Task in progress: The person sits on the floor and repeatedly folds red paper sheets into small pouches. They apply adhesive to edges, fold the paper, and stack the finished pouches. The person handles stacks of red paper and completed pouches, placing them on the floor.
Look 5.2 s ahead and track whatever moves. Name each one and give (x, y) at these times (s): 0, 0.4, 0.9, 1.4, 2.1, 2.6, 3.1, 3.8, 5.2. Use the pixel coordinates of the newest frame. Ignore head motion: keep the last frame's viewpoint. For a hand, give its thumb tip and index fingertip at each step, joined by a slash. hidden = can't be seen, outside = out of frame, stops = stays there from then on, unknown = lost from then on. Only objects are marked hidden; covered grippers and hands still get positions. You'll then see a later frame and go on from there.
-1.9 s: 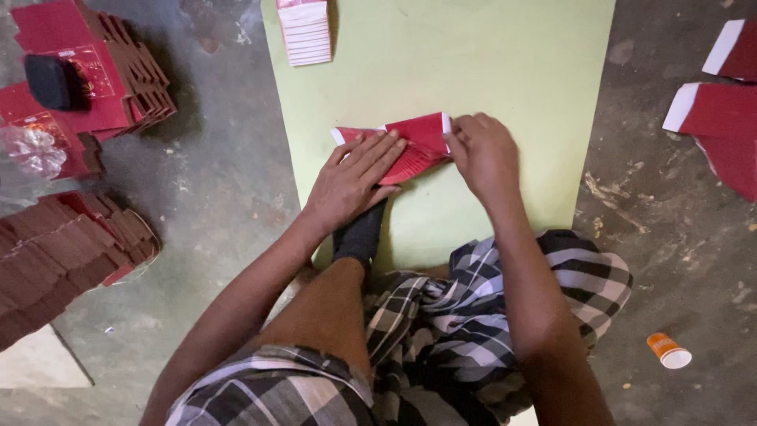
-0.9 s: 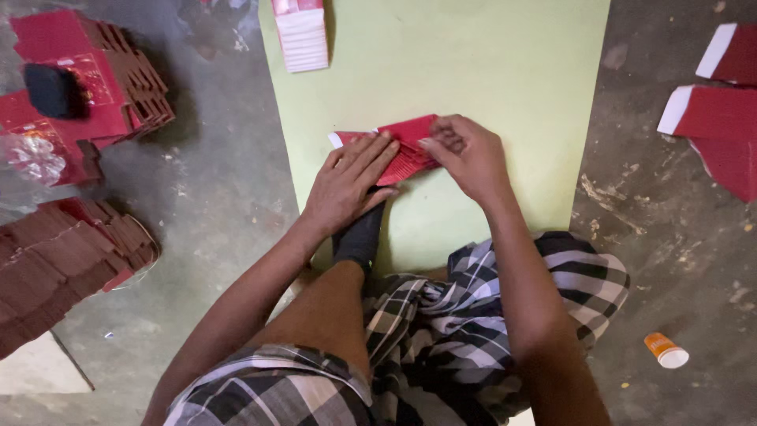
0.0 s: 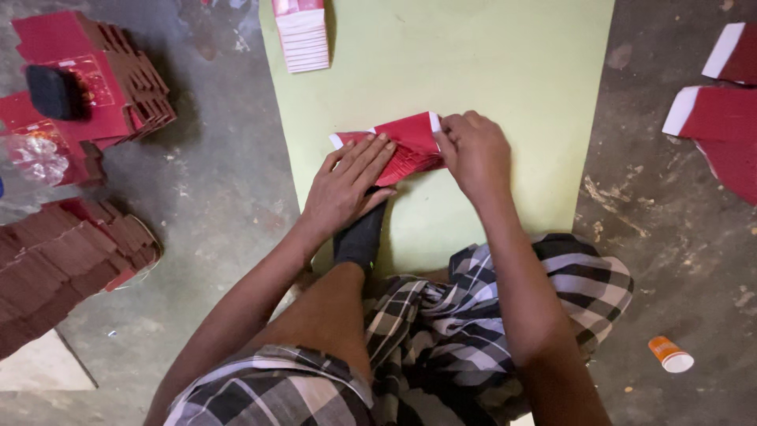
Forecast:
stack of red paper sheets with white tabs: (405, 146) (404, 143) (398, 145) (397, 140) (394, 143) (396, 142) (394, 143) (393, 141) (391, 137)
left hand: (394, 194)/(391, 144) (392, 192)/(390, 145) (388, 186)/(390, 147) (375, 175)/(388, 147) (368, 173)/(385, 148) stops
right hand: (437, 133)/(443, 126) (428, 131)/(431, 118) (426, 137)/(436, 123) (430, 132)/(440, 117) (420, 136)/(432, 120) (426, 128)/(433, 122) (416, 138)/(425, 121) (418, 129)/(433, 105) (415, 131)/(428, 111)

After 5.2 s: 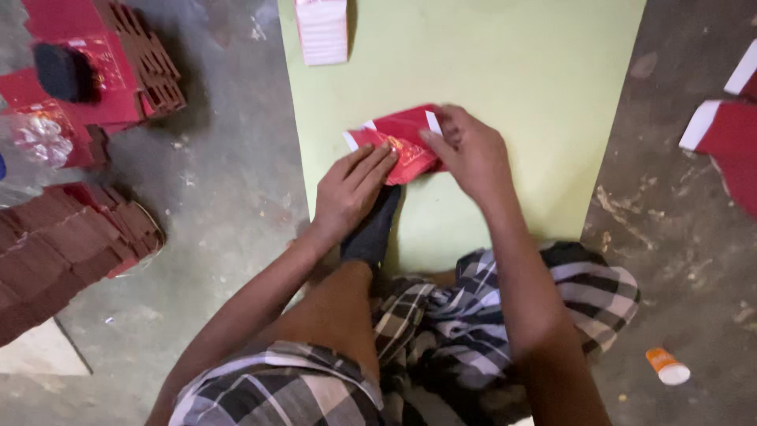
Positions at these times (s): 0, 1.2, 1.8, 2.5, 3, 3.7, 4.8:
left hand: (379, 173)/(393, 149) (374, 175)/(384, 142) (374, 175)/(378, 146) (377, 175)/(378, 145) (376, 172)/(376, 145) (379, 169)/(375, 143) (386, 142)/(379, 106)
right hand: (426, 136)/(441, 115) (419, 127)/(424, 108) (420, 131)/(428, 118) (424, 136)/(434, 119) (421, 136)/(430, 118) (412, 131)/(426, 112) (413, 139)/(419, 122)

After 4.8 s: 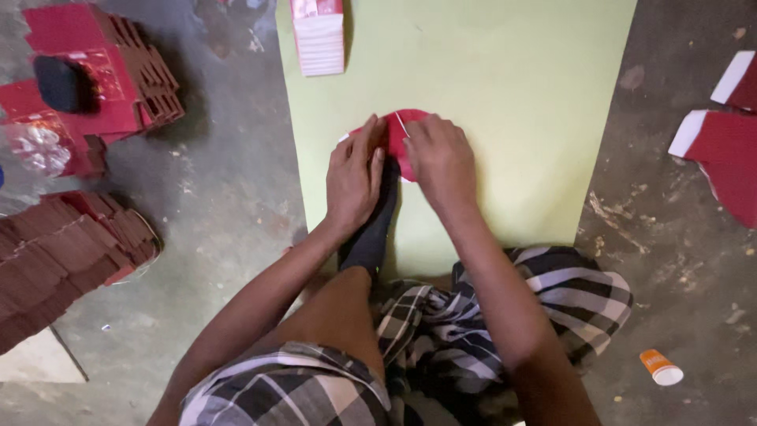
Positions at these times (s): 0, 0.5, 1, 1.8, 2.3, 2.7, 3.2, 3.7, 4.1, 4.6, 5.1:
stack of red paper sheets with white tabs: (396, 137) (447, 149) (424, 146) (416, 155) (423, 155) (434, 139) (385, 129) stops
stack of red paper sheets with white tabs: (318, 27) (318, 27) (318, 27) (294, 24) (295, 31) (359, 46) (416, 154) (407, 173) (417, 159) (407, 176) (410, 168)
left hand: (380, 152)/(372, 116) (403, 149)/(402, 120) (416, 149)/(406, 111) (304, 21)/(327, 18) (301, 30)/(311, 26) (327, 74)/(328, 54) (394, 166)/(400, 143) (388, 176)/(398, 152) (389, 178)/(391, 143) (395, 182)/(401, 164) (397, 185)/(406, 175)
right hand: (406, 148)/(411, 131) (383, 144)/(419, 110) (433, 153)/(452, 175) (471, 163)/(487, 180) (472, 156)/(489, 180) (468, 146)/(475, 138) (419, 173)/(418, 161) (424, 168)/(409, 189) (408, 192)/(411, 181) (425, 179)/(412, 180) (429, 171)/(438, 163)

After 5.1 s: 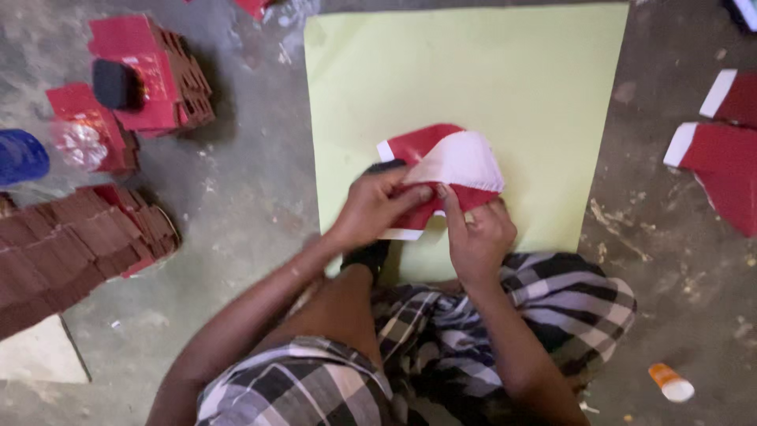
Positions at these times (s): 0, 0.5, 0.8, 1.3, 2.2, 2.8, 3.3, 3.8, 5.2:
stack of red paper sheets with white tabs: (445, 182) (443, 186) (441, 185) (442, 177) (413, 161) (411, 168) (408, 168) stops
left hand: (424, 199)/(431, 192) (426, 199)/(431, 186) (421, 195)/(427, 176) (412, 190)/(416, 162) (385, 160)/(386, 143) (389, 206)/(395, 166) stops
right hand: (455, 189)/(463, 182) (446, 191)/(463, 209) (464, 183)/(471, 215) (441, 186)/(453, 213) (450, 174)/(450, 161) (442, 158)/(446, 144) (436, 155)/(445, 141) (443, 162)/(452, 154) (434, 158)/(445, 144)

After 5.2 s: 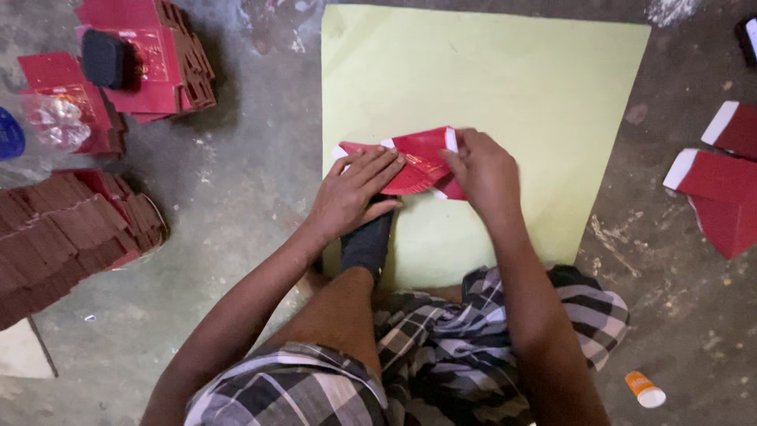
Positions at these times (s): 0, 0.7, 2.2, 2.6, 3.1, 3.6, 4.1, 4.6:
left hand: (398, 207)/(400, 158) (397, 206)/(396, 157) (393, 203)/(395, 158) (395, 204)/(396, 158) (396, 208)/(393, 159) (394, 205)/(390, 159) (394, 205)/(388, 158) (395, 205)/(385, 156)
right hand: (444, 156)/(457, 142) (432, 156)/(449, 134) (429, 153)/(437, 137) (426, 155)/(434, 139) (420, 155)/(430, 141) (416, 157)/(427, 141) (418, 155)/(426, 140) (415, 154)/(428, 130)

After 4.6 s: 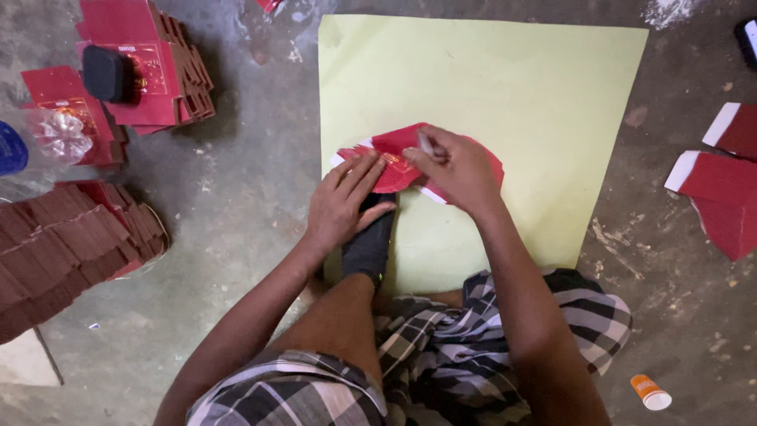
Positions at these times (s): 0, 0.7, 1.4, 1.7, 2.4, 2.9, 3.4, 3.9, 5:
stack of red paper sheets with white tabs: (395, 157) (392, 157) (386, 156) (385, 157) (381, 152) (380, 151) (376, 152) (374, 155) (379, 150)
left hand: (391, 207)/(379, 158) (389, 204)/(376, 157) (389, 204)/(373, 156) (386, 205)/(370, 157) (384, 203)/(367, 154) (364, 185)/(369, 160) (358, 182)/(365, 158) (359, 187)/(364, 159) (365, 183)/(357, 156)
right hand: (409, 155)/(422, 131) (406, 152)/(418, 135) (396, 153)/(406, 134) (397, 149)/(408, 128) (399, 146)/(407, 132) (393, 140)/(405, 123) (389, 143)/(398, 127) (383, 144)/(391, 128) (401, 139)/(404, 128)

